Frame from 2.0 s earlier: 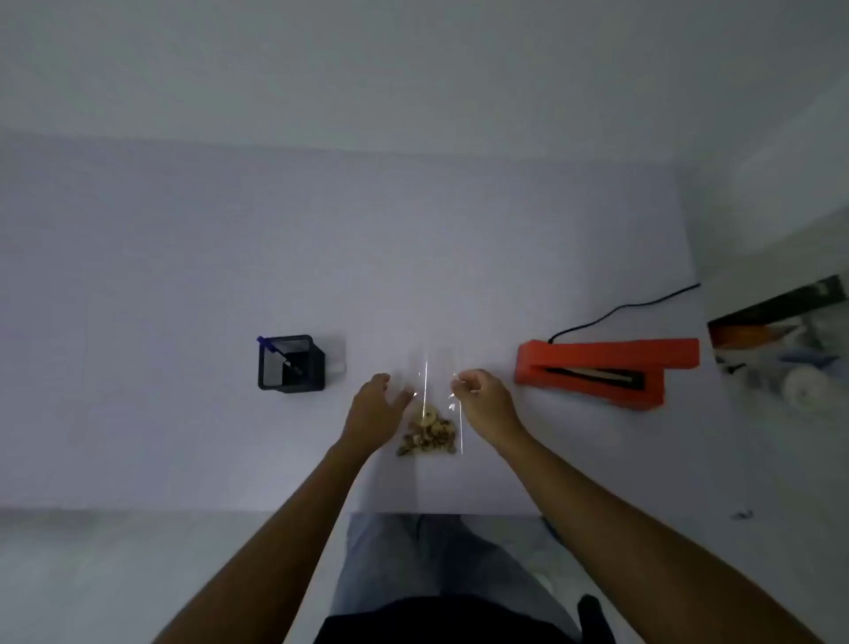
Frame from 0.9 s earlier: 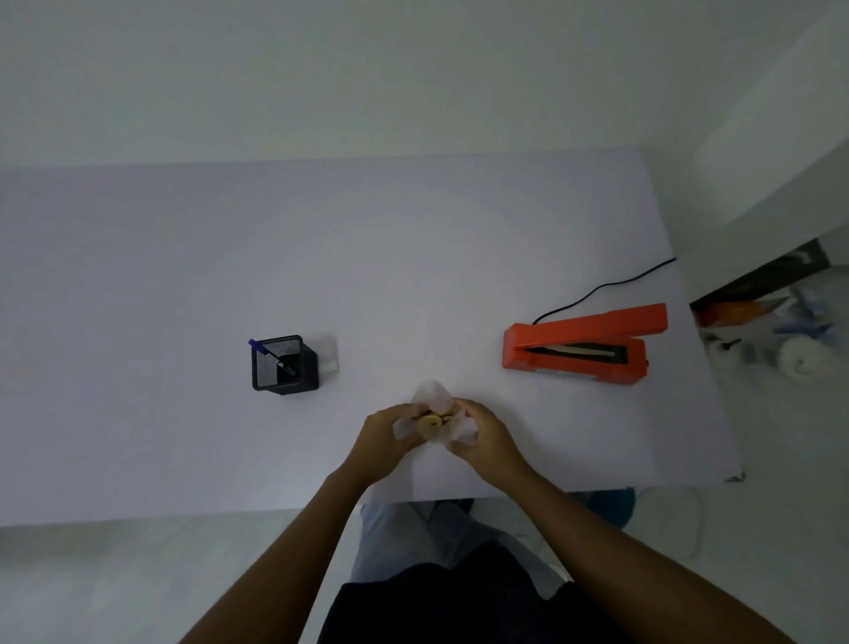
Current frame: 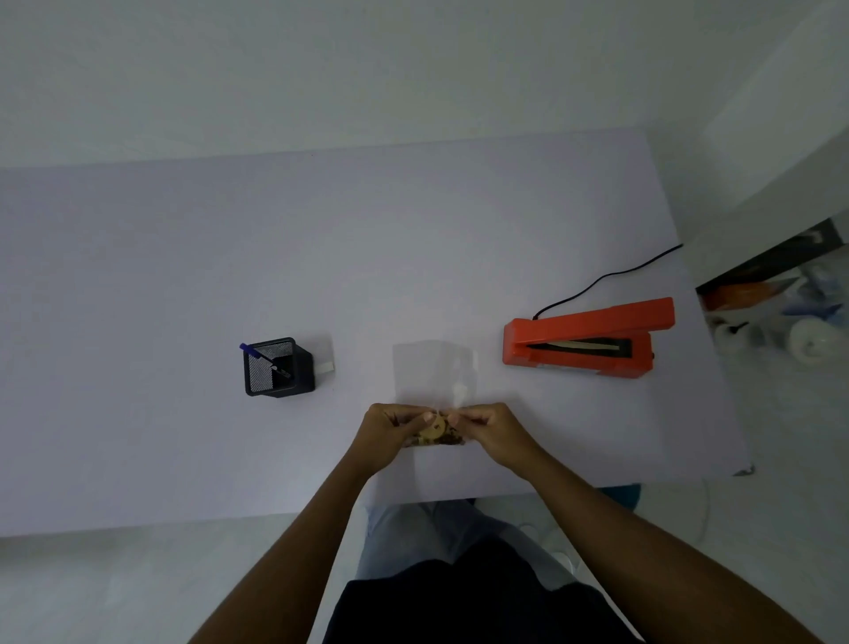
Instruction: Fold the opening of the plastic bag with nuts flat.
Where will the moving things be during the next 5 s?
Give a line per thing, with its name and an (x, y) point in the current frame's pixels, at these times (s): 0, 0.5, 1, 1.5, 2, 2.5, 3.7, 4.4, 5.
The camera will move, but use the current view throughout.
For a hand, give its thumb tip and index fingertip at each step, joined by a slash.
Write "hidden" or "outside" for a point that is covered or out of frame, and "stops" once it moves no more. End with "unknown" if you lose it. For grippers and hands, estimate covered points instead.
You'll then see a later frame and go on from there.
clear plastic bag with nuts: (435, 409) (434, 410) (437, 410) (432, 416) (432, 420) (429, 429) (430, 415) (431, 427) (429, 414)
left hand: (429, 415)/(436, 412) (418, 408)/(427, 410) (419, 408)/(429, 410) (410, 413)/(420, 413) (407, 415)/(411, 420) (406, 423)/(405, 435) (448, 449)/(435, 436) (480, 462)/(446, 415) (481, 469)/(448, 418)
right hand: (454, 418)/(447, 412) (459, 413)/(451, 409) (447, 411)/(441, 409) (459, 417)/(452, 417) (463, 417)/(460, 425) (453, 427)/(461, 439) (450, 424)/(470, 442) (433, 387)/(422, 405) (445, 336)/(431, 350)

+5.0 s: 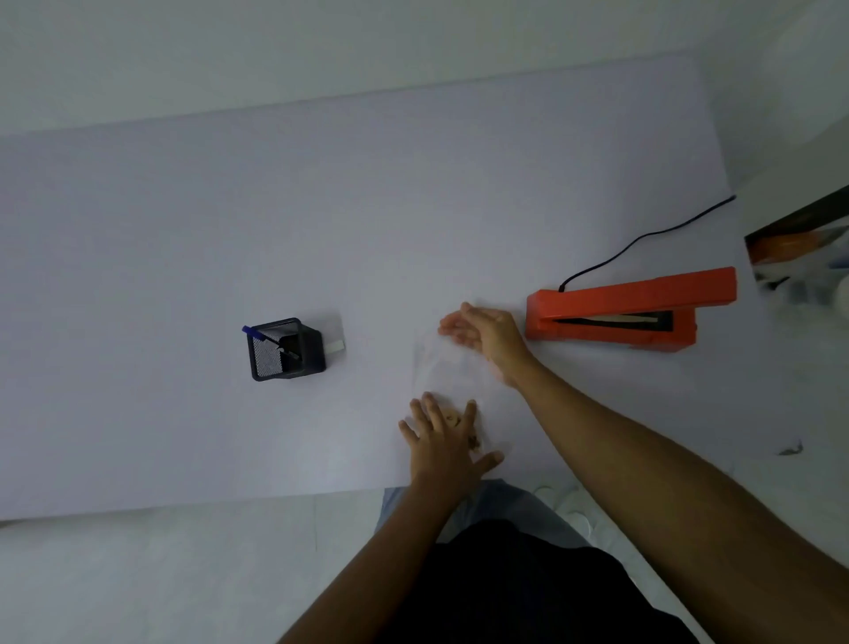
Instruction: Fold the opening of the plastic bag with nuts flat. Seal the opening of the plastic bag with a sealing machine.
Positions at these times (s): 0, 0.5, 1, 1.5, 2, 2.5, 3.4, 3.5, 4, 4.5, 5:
clear plastic bag with nuts: (447, 393) (450, 394) (448, 397) (447, 395) (447, 396) (443, 394) (503, 381) (536, 358) (623, 362) (624, 374) (614, 378)
left hand: (503, 450)/(467, 396) (506, 449)/(468, 394) (507, 453)/(468, 396) (509, 448)/(469, 397) (508, 449)/(468, 397) (503, 450)/(467, 397) (485, 358)/(498, 375) (510, 348)/(527, 363) (601, 347)/(605, 361) (596, 333)/(600, 346) (586, 330)/(586, 339)
right hand: (462, 309)/(447, 324) (423, 330)/(414, 349) (454, 311)/(440, 329) (461, 322)/(450, 341) (500, 340)/(493, 340) (443, 378)/(450, 355) (532, 375)/(532, 366) (558, 368)/(557, 361) (650, 359)/(642, 357) (646, 334)/(637, 344) (645, 335)/(633, 346)

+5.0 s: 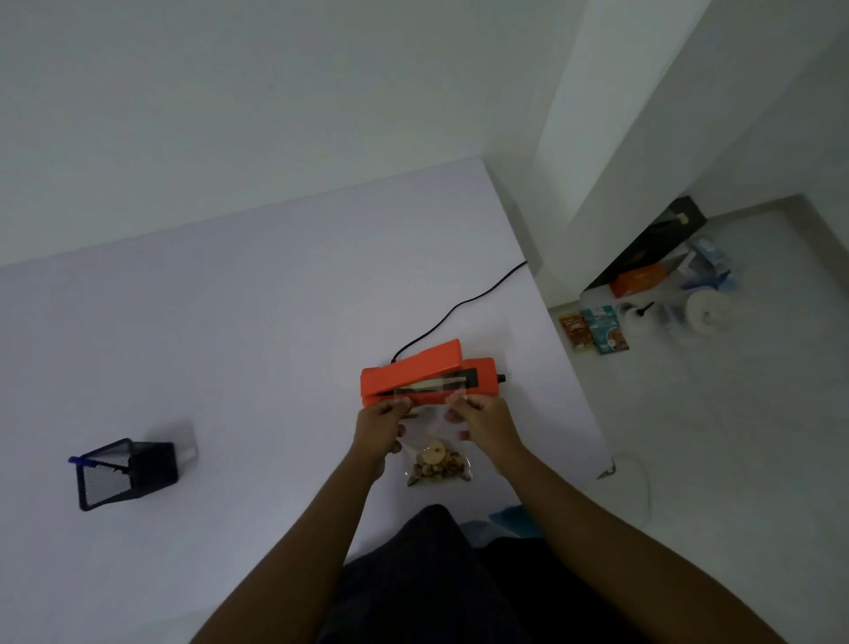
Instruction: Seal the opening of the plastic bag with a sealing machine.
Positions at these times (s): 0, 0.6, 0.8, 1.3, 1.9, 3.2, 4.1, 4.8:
right hand: (453, 398)/(449, 409) (452, 397)/(449, 414) (454, 397)/(454, 416) (456, 399)/(453, 409) (458, 394)/(457, 412) (462, 392)/(463, 409) (497, 372)/(493, 399) (456, 344)/(461, 350)

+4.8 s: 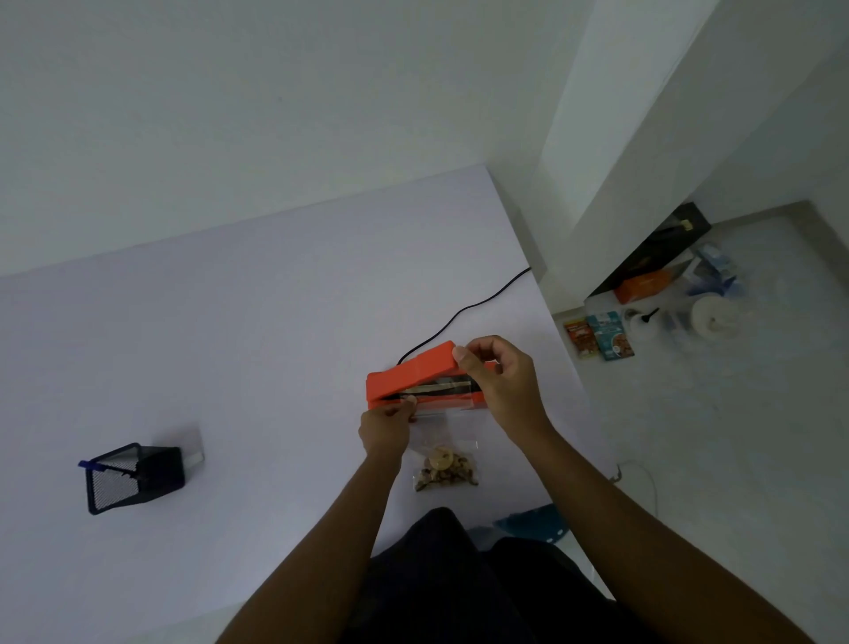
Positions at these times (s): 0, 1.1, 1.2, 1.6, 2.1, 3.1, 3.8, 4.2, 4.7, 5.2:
right hand: (459, 349)/(464, 355) (487, 356)/(491, 373) (488, 359)/(499, 363) (491, 363)/(507, 362) (490, 366)/(510, 367) (488, 367)/(516, 366) (489, 367)/(516, 367) (484, 366)/(496, 363) (419, 341)/(408, 335) (480, 400)/(485, 366)

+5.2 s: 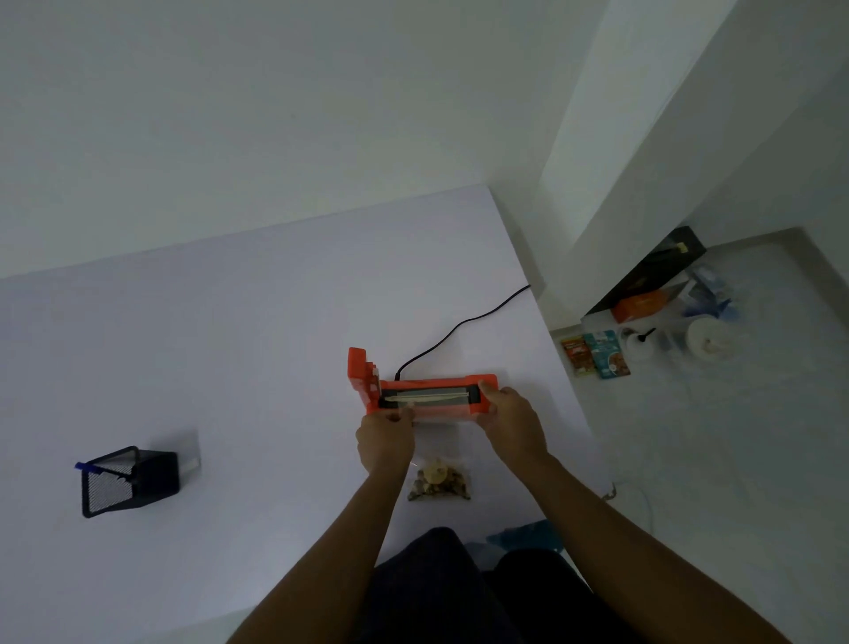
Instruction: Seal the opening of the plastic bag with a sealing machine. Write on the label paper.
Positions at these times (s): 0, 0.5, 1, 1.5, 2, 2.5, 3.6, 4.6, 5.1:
clear plastic bag with nuts: (439, 458) (442, 453) (410, 428) (265, 472) (262, 436) (232, 440) stops
black mesh pen holder: (130, 479) (130, 479) (130, 479) (130, 479) (130, 479) (130, 479) (111, 423) stops
blue marker pen: (103, 470) (103, 470) (103, 470) (103, 470) (103, 470) (101, 468) (160, 415) (215, 407) (218, 444)
blue pen cap: hidden hidden hidden hidden hidden hidden (90, 416) (23, 457) (114, 478)
left hand: (407, 407)/(408, 419) (416, 391)/(420, 394) (374, 418)/(385, 421) (217, 444)/(226, 446) (192, 388)/(195, 383) (50, 446)/(56, 444) (66, 435)/(54, 457) (36, 450)/outside (103, 478)/(104, 492)
right hand: (478, 414)/(483, 380) (478, 408)/(483, 381) (459, 448)/(449, 430) (310, 474)/(306, 481) (291, 420)/(294, 423) (93, 471)/(89, 473) (102, 403)/(98, 415) (187, 405)/(174, 417) (196, 430)/(177, 458)

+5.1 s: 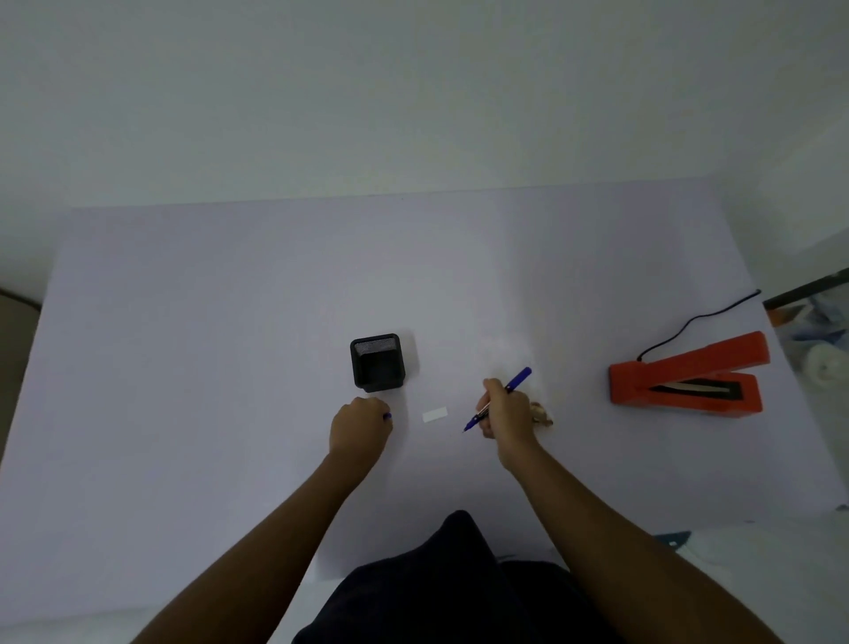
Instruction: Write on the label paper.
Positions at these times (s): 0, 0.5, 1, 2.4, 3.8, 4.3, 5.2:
blue marker pen: (497, 400) (489, 406) (489, 402) (452, 419) stops
left hand: (379, 415)/(379, 427) (394, 424)/(386, 415) (428, 419)/(427, 415) (424, 412)/(430, 415) stops
right hand: (487, 384)/(481, 408) (479, 390)/(471, 415) (473, 383)/(462, 393) (438, 407)/(438, 421) (445, 411)/(444, 419) (448, 411)/(447, 420) (443, 413)/(443, 425)

